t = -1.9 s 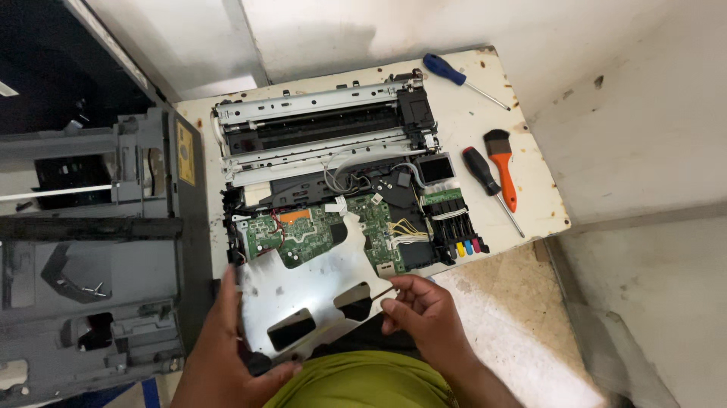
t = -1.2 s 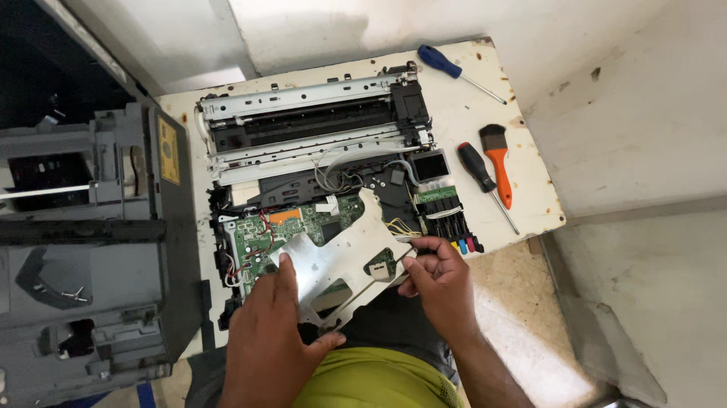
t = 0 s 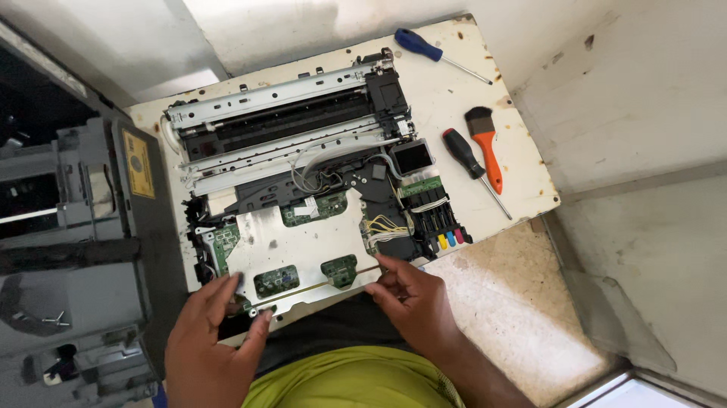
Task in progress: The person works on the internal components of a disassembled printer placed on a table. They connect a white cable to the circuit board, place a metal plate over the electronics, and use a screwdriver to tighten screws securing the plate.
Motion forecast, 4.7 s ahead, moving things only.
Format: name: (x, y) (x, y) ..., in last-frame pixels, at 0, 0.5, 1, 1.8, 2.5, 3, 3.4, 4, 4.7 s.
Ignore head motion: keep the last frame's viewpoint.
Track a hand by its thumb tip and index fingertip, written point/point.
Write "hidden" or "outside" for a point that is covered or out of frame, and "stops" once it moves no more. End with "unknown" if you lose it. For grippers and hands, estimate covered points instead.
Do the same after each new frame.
silver metal plate with cutouts: (304, 252) (302, 251) (310, 250) (293, 248) (290, 248) (286, 252) (284, 251) (287, 256) (313, 251)
left hand: (266, 317)/(238, 272) (269, 314)/(240, 273) (305, 325)/(268, 255) (242, 237)/(266, 219) (261, 227)/(254, 213) (231, 274)/(229, 249) (242, 311)/(236, 284) (250, 299)/(242, 254) (311, 308)/(296, 221)
right hand: (370, 289)/(377, 259) (374, 289)/(381, 246) (345, 314)/(346, 232) (320, 302)/(288, 243) (319, 301)/(288, 245) (316, 301)/(288, 255) (314, 303)/(285, 259) (325, 315)/(309, 248) (398, 289)/(401, 257)

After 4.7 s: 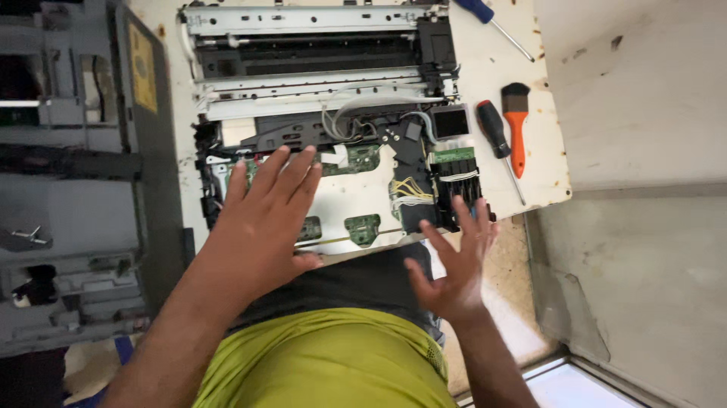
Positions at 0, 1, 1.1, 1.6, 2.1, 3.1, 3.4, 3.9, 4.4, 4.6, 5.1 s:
silver metal plate with cutouts: (329, 204) (333, 202) (333, 202) (345, 203) (351, 213) (354, 205) (354, 204) (353, 201) (348, 201) (349, 203) (334, 203)
left hand: (316, 264)/(318, 168) (337, 191)/(339, 146) (333, 198)/(334, 155) (366, 217)/(349, 172) (374, 183)/(342, 178) (366, 271)/(380, 167) (366, 261)/(374, 168) (357, 253)/(366, 170) (355, 259)/(363, 172) (356, 262)/(365, 171) (364, 267)/(371, 166)
right hand: (409, 257)/(420, 225) (402, 241)/(402, 238) (399, 242)/(402, 238) (401, 240)/(400, 236) (400, 239)/(400, 239) (399, 244)/(407, 233) (400, 244)/(408, 235) (401, 240)/(408, 231) (403, 246)/(408, 232) stops

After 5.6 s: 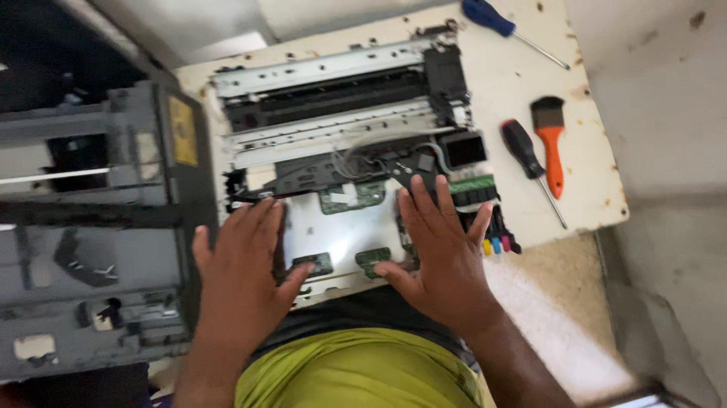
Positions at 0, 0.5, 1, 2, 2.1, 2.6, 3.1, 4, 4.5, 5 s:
left hand: (308, 269)/(279, 207) (299, 257)/(287, 215) (288, 257)/(279, 207) (288, 260)/(274, 202) (288, 258)/(274, 202) (384, 300)/(372, 216) (389, 307)/(393, 221) (263, 339)/(265, 318) (292, 302)/(242, 271) (291, 296)/(260, 268)
right hand: (374, 266)/(401, 196) (371, 250)/(385, 200) (380, 251)/(394, 195) (386, 273)/(424, 198) (412, 273)/(453, 205) (441, 278)/(465, 242) (469, 272)/(494, 230) (540, 206)/(533, 197) stops

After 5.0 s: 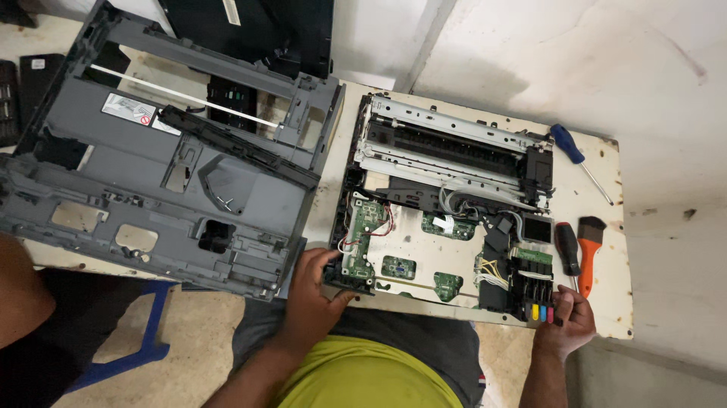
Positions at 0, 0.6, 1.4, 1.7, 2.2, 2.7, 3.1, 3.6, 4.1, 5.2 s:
left hand: (351, 289)/(338, 254) (347, 289)/(332, 256) (352, 290)/(324, 232) (352, 284)/(329, 231) stops
right hand: (570, 296)/(560, 290) (570, 299)/(562, 290) (557, 295)/(554, 289) (558, 296)/(556, 289) (598, 331)/(548, 277) (592, 303)/(584, 279) (497, 234)/(501, 226) (552, 255)/(559, 268) (479, 323)/(473, 335) (515, 334)/(521, 313)

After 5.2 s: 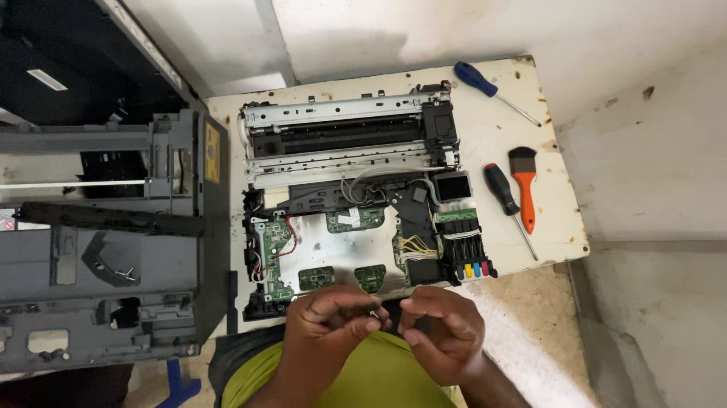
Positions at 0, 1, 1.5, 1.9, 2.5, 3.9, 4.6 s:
blue-handled screwdriver: (491, 91) (546, 56) (672, 262) (610, 288) (485, 158) (487, 178) (487, 178)
black and red screwdriver: (511, 209) (511, 209) (511, 209) (511, 209) (511, 209) (595, 298) (499, 321)
small metal screw: (374, 314) hidden hidden (461, 298) (381, 305) (390, 307) (383, 315)
left hand: (379, 325)/(377, 305) (257, 307)/(261, 313) (446, 293)/(447, 286) (455, 299)/(457, 290) (380, 307)/(380, 303) (394, 308)/(378, 311) (385, 316)/(379, 316)
right hand: (406, 327)/(405, 307) (540, 74)/(548, 51) (693, 258)/outside (631, 288)/outside (472, 162)/(499, 115) (672, 313)/outside (551, 343)/(619, 319)

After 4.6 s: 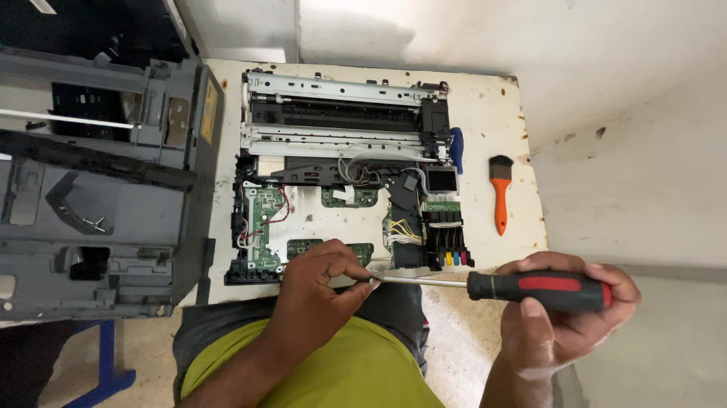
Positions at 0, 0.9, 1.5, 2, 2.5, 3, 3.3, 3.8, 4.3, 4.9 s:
black and red screwdriver: (483, 287) (463, 276) (537, 229) (523, 209) (517, 201) (509, 174) (512, 169) (520, 176) (523, 183) (526, 183)
left hand: (375, 280)/(370, 278) (380, 271)/(376, 265) (437, 216)/(451, 218) (438, 188)/(447, 201) (437, 189)/(443, 200) (477, 199)/(490, 171) (495, 185)/(505, 166) (497, 194)/(514, 165) (511, 209)/(516, 165) (505, 193)/(529, 165)
right hand: (534, 298)/(592, 278) (488, 294)/(544, 270) (536, 232)/(590, 218) (524, 212)/(567, 194) (517, 201)/(557, 177) (485, 175)/(531, 160) (512, 174)/(541, 143) (529, 187)/(538, 156) (516, 181)/(557, 183) (541, 187)/(540, 177)

